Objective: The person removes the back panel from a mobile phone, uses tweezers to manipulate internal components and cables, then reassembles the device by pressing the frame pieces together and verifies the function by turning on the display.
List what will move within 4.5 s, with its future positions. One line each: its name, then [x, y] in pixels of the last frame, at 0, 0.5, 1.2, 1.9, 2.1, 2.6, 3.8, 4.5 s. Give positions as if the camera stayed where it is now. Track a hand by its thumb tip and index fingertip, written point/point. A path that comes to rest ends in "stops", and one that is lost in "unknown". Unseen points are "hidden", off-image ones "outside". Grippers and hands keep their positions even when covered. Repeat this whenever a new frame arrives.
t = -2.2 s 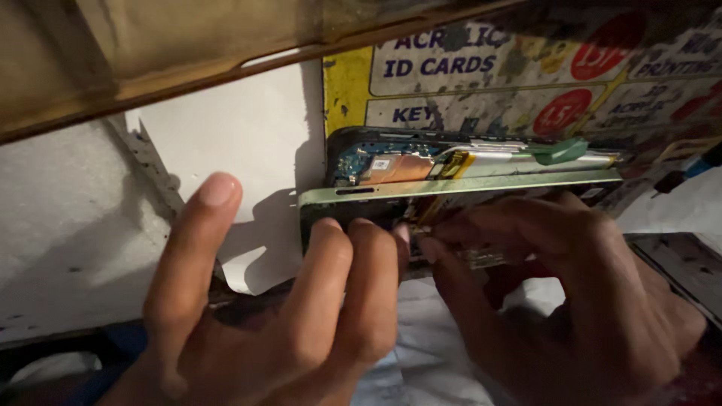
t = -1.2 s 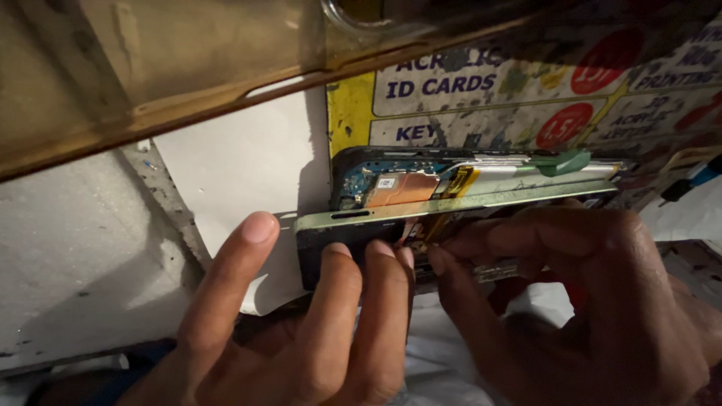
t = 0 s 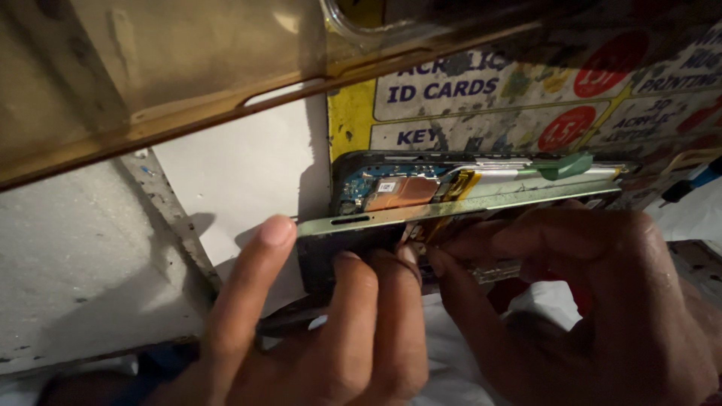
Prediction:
light green phone midframe: [456, 237] [440, 243] [466, 404] [466, 404] [466, 404] [466, 404] [677, 369] outside
left hand: [389, 284]/[396, 265] [400, 316]/[393, 278] outside outside/[428, 405] outside outside/[389, 378] [422, 318]/[433, 313] outside
right hand: [444, 264]/[513, 214] [483, 296]/[511, 271] outside [513, 405]/outside outside outside [672, 373]/[710, 404] outside

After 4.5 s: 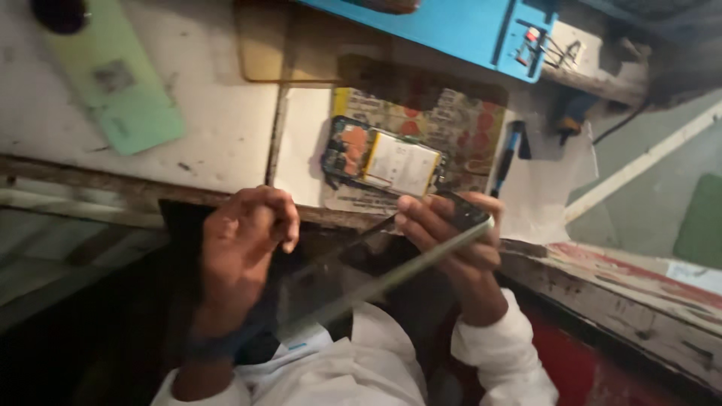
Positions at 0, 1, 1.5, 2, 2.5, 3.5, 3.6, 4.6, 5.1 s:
light green phone midframe: [378, 271] [352, 256] [356, 264] [356, 263] [351, 248] [402, 179] [402, 179] [386, 177] [385, 168]
left hand: [277, 211]/[293, 202] [283, 256]/[299, 247] [273, 264]/[291, 251] [275, 264]/[295, 239] [272, 253]/[297, 219] [322, 195]/[323, 154] [329, 202]/[331, 155] [354, 214]/[353, 203] [363, 205]/[365, 197]
right hand: [408, 215]/[406, 216] [386, 230]/[371, 222] [390, 233]/[377, 227] [384, 229]/[375, 227] [402, 220]/[381, 202] [430, 221]/[427, 214] [424, 221]/[419, 211] [398, 196]/[405, 190] [389, 223]/[398, 203]

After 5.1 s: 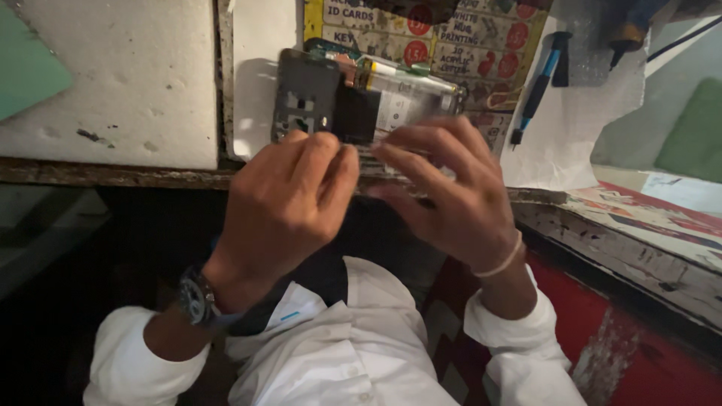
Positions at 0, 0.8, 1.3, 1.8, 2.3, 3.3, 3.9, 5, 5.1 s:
light green phone midframe: [367, 107] [431, 69] [403, 79] [392, 81] [385, 90] [375, 116] [372, 117] stops
left hand: [341, 160]/[342, 150] [362, 159]/[346, 150] [358, 157]/[355, 149] [358, 172]/[362, 157] [357, 156]/[362, 154] [347, 156]/[359, 161] [344, 164]/[360, 167] stops
right hand: [378, 181]/[388, 154] [446, 136]/[439, 119] [383, 156]/[378, 137] [388, 158]/[382, 141] [387, 173]/[383, 155] [394, 163]/[392, 152] [398, 164]/[393, 155] [395, 159]/[396, 152] [393, 159]/[394, 152]

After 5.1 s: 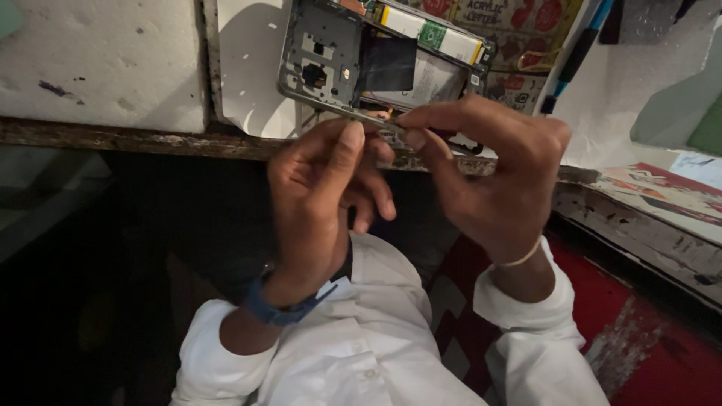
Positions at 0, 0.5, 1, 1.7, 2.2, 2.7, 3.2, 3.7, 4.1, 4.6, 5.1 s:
light green phone midframe: [381, 73] [378, 66] [381, 69] [377, 72] [385, 71] [395, 67] [405, 68] [412, 74] [408, 72] [405, 78] [424, 69]
left hand: [348, 132]/[373, 131] [349, 129]/[369, 132] [350, 128]/[364, 134] [353, 126]/[361, 133] [364, 131]/[364, 126] [353, 128]/[341, 110] [362, 14]/outside [493, 15]/outside [473, 6]/outside [478, 14]/outside [402, 44]/outside
right hand: [407, 124]/[408, 115] [407, 124]/[397, 105] [404, 134]/[395, 119] [394, 138]/[385, 112] [388, 133]/[395, 112] [403, 126]/[405, 114] [415, 128]/[406, 117] [418, 121]/[408, 101] [408, 112]/[408, 102] [401, 114]/[397, 94] [407, 118]/[399, 100]

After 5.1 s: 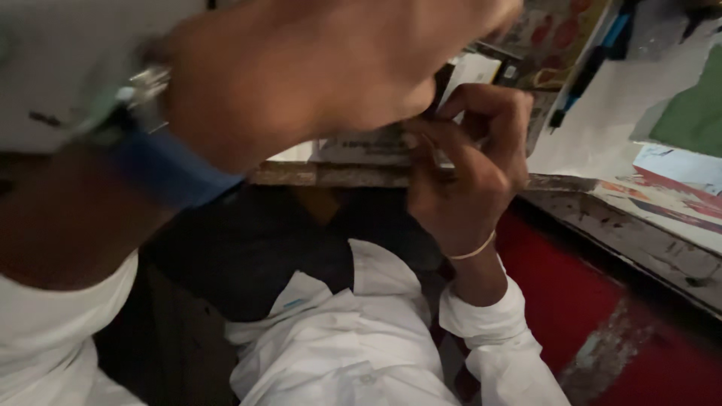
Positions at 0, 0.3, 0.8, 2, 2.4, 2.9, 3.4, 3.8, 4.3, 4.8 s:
light green phone midframe: [440, 90] [425, 80] [431, 83] [442, 88] [439, 92] [437, 93] [430, 91] [435, 88] [461, 82] [454, 80]
left hand: [421, 65]/outside [336, 112]/[374, 5] [333, 97]/[360, 39] [330, 99]/[347, 63] [328, 107]/[345, 58] [340, 90]/[347, 55] [343, 58]/[344, 30] [343, 77]/[378, 34] [356, 67]/[376, 35] [361, 43]/[394, 1]
right hand: [416, 134]/[412, 118] [416, 125]/[419, 122] [422, 125]/[424, 123] [417, 134]/[419, 127] [412, 136]/[417, 133] [413, 138]/[414, 130] [411, 133]/[407, 121] [419, 131]/[424, 129] [449, 130]/[471, 128] [467, 129]/[475, 107]

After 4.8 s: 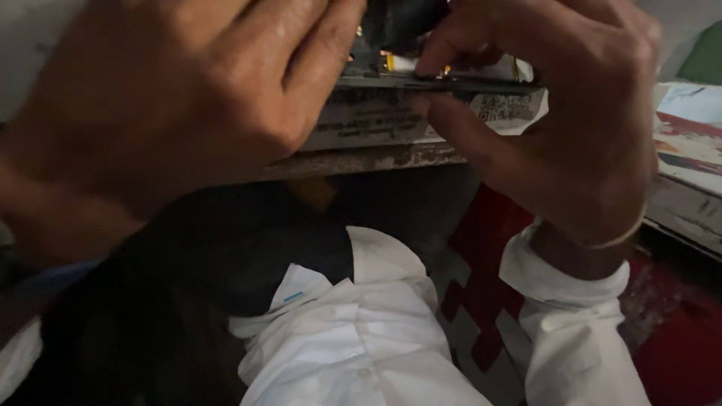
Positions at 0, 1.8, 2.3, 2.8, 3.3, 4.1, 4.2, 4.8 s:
light green phone midframe: [417, 39] outside outside [394, 18] [398, 28] [402, 37] [406, 36] [405, 28]
metal tweezers: hidden hidden hidden [607, 73] outside [497, 16] [501, 13] [473, 11]
left hand: [303, 12]/outside [300, 2]/outside [297, 1]/outside [316, 22]/outside [288, 7]/outside [286, 10]/[259, 41] [291, 18]/[262, 49] [310, 42]/[305, 37]

